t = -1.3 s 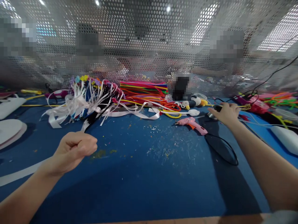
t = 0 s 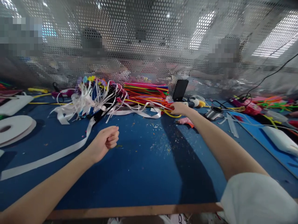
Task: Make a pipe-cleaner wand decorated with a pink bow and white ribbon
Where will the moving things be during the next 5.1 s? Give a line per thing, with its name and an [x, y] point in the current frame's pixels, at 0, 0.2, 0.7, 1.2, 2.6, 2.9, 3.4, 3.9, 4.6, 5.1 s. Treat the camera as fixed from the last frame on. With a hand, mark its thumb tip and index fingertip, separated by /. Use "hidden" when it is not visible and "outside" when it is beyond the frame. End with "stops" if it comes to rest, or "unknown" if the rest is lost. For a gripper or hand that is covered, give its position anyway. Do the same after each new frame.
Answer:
red and yellow handled scissors: [171, 112] [170, 110] [178, 95] [180, 93] [171, 93] [175, 93] [206, 101] [207, 117] [210, 152] hidden
short white ribbon strip: hidden hidden [202, 93] [184, 114] [175, 114] stops
left hand: [119, 127]/[109, 137] [120, 127]/[110, 137] [123, 130]/[112, 138] [125, 130]/[115, 139] [150, 105]/[151, 97] [153, 97]/[153, 98] [146, 90]/[144, 89] [138, 84]/[140, 84] [131, 92]/[135, 90] [131, 94]/[135, 92]
right hand: [168, 112]/[171, 109] [169, 111]/[171, 105] [179, 95]/[177, 93] [178, 96]/[185, 89] [174, 92]/[170, 90] [181, 94]/[175, 92] [210, 104]/[209, 108] unknown

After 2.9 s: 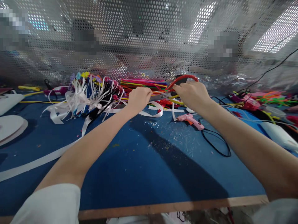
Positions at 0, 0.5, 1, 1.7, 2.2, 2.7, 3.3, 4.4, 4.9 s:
red and yellow handled scissors: [173, 89] [205, 97] [207, 114] [209, 150] hidden hidden [217, 137] stops
left hand: [151, 93]/[151, 94] [143, 86]/[141, 85] [132, 80]/[134, 79] [125, 88]/[129, 87] [125, 91]/[129, 89] [154, 127]/[155, 125] [158, 141]/[156, 137] [155, 135]/[157, 136] [160, 140]/[161, 139]
right hand: [180, 90]/[174, 89] [210, 100]/[209, 105] unknown

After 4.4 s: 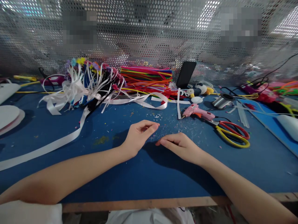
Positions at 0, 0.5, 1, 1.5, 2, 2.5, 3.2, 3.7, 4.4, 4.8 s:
left hand: [158, 127]/[159, 128] [164, 133]/[164, 132] [161, 131]/[161, 133] [158, 132]/[159, 136] [147, 115]/[149, 114] [145, 111]/[146, 113] [165, 128]/[163, 133] [166, 126]/[164, 133] [164, 124]/[162, 132] [163, 123]/[163, 131]
right hand: [160, 140]/[155, 146] [167, 131]/[162, 137] [167, 131]/[162, 129] [163, 130]/[163, 133] [159, 126]/[160, 130] [159, 127]/[161, 130] [168, 143]/[171, 146] [171, 130]/[173, 134] [167, 133]/[167, 134] [167, 132]/[167, 133]

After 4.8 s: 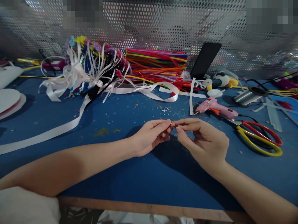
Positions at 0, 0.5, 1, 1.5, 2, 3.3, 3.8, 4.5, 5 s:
left hand: [175, 118]/[173, 128] [177, 121]/[171, 130] [175, 122]/[172, 131] [174, 123]/[173, 130] [172, 122]/[165, 132] [169, 126]/[171, 125] stops
right hand: [178, 130]/[178, 131] [177, 131]/[178, 132] [179, 131]/[180, 133] [176, 130]/[175, 131] [173, 128]/[170, 129] [177, 125]/[174, 127] [185, 119]/[186, 123] [183, 118]/[183, 121] [176, 125]/[172, 128]

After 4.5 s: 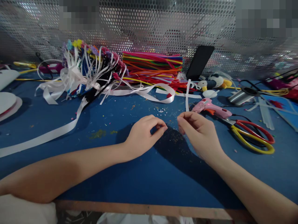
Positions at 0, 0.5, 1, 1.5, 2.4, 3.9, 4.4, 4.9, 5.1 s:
right hand: [178, 118]/[178, 121] [171, 125]/[167, 129] [166, 129]/[167, 125] [167, 129]/[173, 125] [171, 126]/[179, 123] [186, 116]/[196, 116] [173, 126]/[172, 117] [170, 130]/[170, 124] [171, 130]/[170, 124]

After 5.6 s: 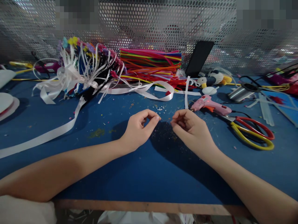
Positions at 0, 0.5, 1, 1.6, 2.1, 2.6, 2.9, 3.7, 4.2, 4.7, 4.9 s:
left hand: [159, 117]/[159, 121] [154, 112]/[155, 114] [168, 127]/[169, 124] [162, 117]/[161, 121] [168, 124]/[167, 127] [169, 131]/[169, 134] [168, 125]/[167, 130] [167, 121]/[163, 116] [169, 123]/[165, 116] [167, 121]/[165, 115] [164, 119]/[164, 114]
right hand: [173, 126]/[174, 121] [173, 125]/[177, 118] [170, 123]/[178, 120] [167, 125]/[171, 121] [183, 122]/[180, 111] [189, 123]/[190, 106] [169, 122]/[168, 118] [168, 121]/[166, 123] [168, 121]/[165, 122] [168, 120]/[165, 124] [167, 122]/[164, 125]

